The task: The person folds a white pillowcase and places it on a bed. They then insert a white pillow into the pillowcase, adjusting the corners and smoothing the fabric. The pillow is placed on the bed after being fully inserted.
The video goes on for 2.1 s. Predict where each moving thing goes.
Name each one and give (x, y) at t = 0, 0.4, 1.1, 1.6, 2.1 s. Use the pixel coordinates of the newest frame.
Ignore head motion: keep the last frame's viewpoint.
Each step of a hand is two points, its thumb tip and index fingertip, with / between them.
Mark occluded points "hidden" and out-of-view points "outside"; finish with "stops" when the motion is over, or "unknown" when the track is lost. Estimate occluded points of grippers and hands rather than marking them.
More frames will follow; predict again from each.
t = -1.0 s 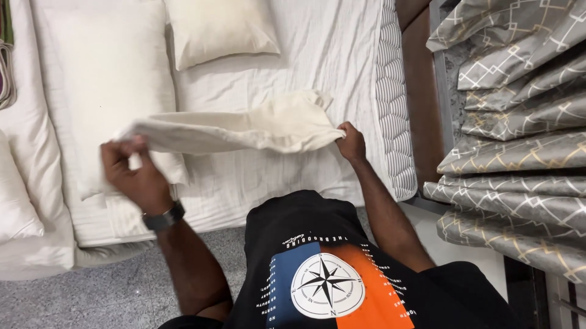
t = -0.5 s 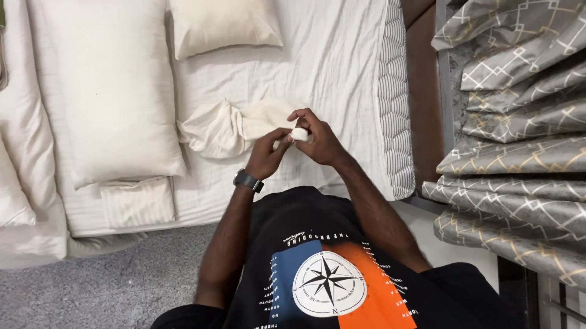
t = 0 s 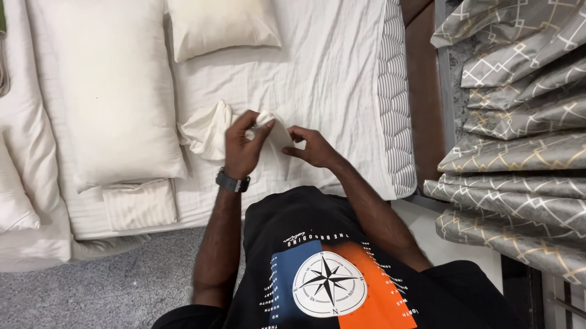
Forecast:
white pillowcase: (233, 131) (255, 138) (228, 125) (232, 78) (277, 42)
left hand: (271, 124)/(270, 122) (247, 117)/(241, 114) (182, 98)/(174, 119) (81, 50)/(98, 69) (87, 41)/(97, 55)
right hand: (282, 151)/(281, 136) (282, 165)/(291, 138) (301, 128)/(303, 119) outside outside

